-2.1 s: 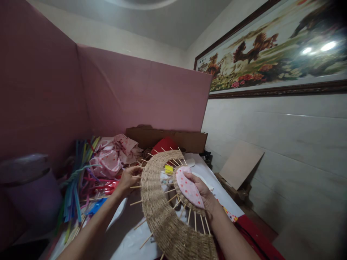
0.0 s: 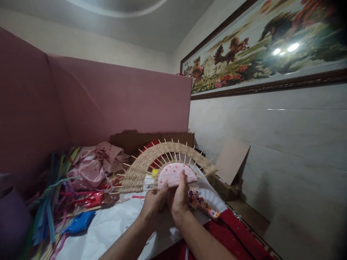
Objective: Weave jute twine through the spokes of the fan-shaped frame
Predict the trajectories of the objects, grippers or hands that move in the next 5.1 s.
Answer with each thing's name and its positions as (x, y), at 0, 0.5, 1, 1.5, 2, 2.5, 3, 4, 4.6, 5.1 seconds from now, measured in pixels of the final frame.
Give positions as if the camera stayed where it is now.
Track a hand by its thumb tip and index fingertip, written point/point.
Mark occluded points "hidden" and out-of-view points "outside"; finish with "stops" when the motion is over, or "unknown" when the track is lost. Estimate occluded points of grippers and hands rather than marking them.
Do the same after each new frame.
fan-shaped woven frame with pink dotted center: (167, 163) (153, 174) (128, 196) (127, 197) (127, 196) (127, 195) (127, 195) (126, 195) (125, 194) (123, 192)
left hand: (169, 185)/(173, 184) (136, 172)/(140, 170) (105, 190)/(107, 187) (104, 192)/(108, 189) (105, 191)/(110, 188) (105, 191)/(111, 189) (106, 192)/(111, 188) (104, 190)/(110, 186) (102, 189)/(105, 185) (100, 189)/(102, 184)

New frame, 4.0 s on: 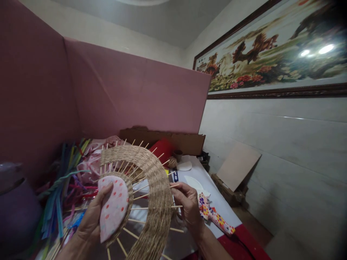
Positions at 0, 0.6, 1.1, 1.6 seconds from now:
left hand: (116, 189)/(121, 184) (113, 188)/(116, 182) (112, 187)/(113, 181) (111, 187)/(114, 181)
right hand: (173, 189)/(170, 187) (172, 191)/(171, 196) (172, 195)/(168, 192) (172, 198)/(169, 198)

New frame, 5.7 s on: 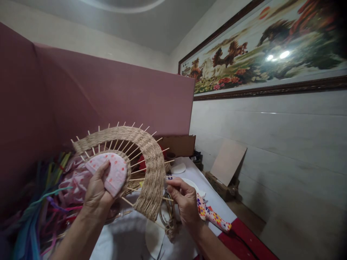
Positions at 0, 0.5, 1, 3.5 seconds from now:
small bundle of jute twine: (170, 220) (170, 224) (169, 227) (166, 212)
right hand: (169, 187)/(166, 184) (166, 192)/(164, 193) (166, 199)/(165, 206) (174, 192)/(172, 190)

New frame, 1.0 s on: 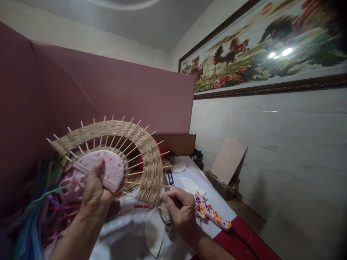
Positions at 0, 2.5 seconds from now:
small bundle of jute twine: (169, 225) (166, 210)
right hand: (165, 197)/(164, 204) (174, 190)/(171, 188)

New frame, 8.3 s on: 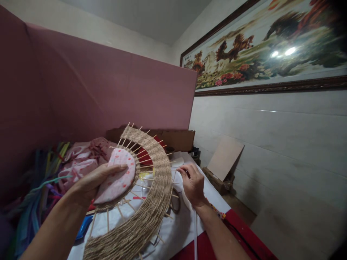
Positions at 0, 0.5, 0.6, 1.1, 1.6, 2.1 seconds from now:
left hand: (127, 169)/(129, 172) (129, 170)/(132, 171) (130, 171)/(133, 172) (129, 169)/(133, 173) (133, 171)/(135, 172) (134, 176)/(135, 175)
right hand: (180, 170)/(179, 170) (181, 166)/(181, 169) (180, 167)/(180, 171) (179, 168)/(178, 169) (184, 165)/(184, 167) (187, 165)/(186, 167)

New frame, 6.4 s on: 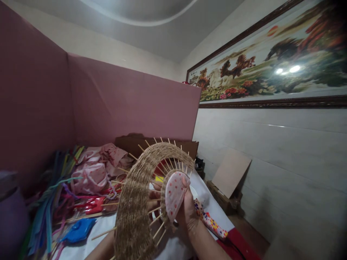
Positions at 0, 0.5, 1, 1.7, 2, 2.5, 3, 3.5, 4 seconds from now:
fan-shaped woven frame with pink dotted center: (157, 189) (156, 191) (158, 190) (163, 187) (165, 186) (167, 182) (168, 180) stops
right hand: (183, 182)/(170, 180) (184, 182)/(169, 181) (186, 182)/(175, 179) (189, 181)/(179, 177) (191, 181)/(182, 175) (194, 178)/(184, 175) stops

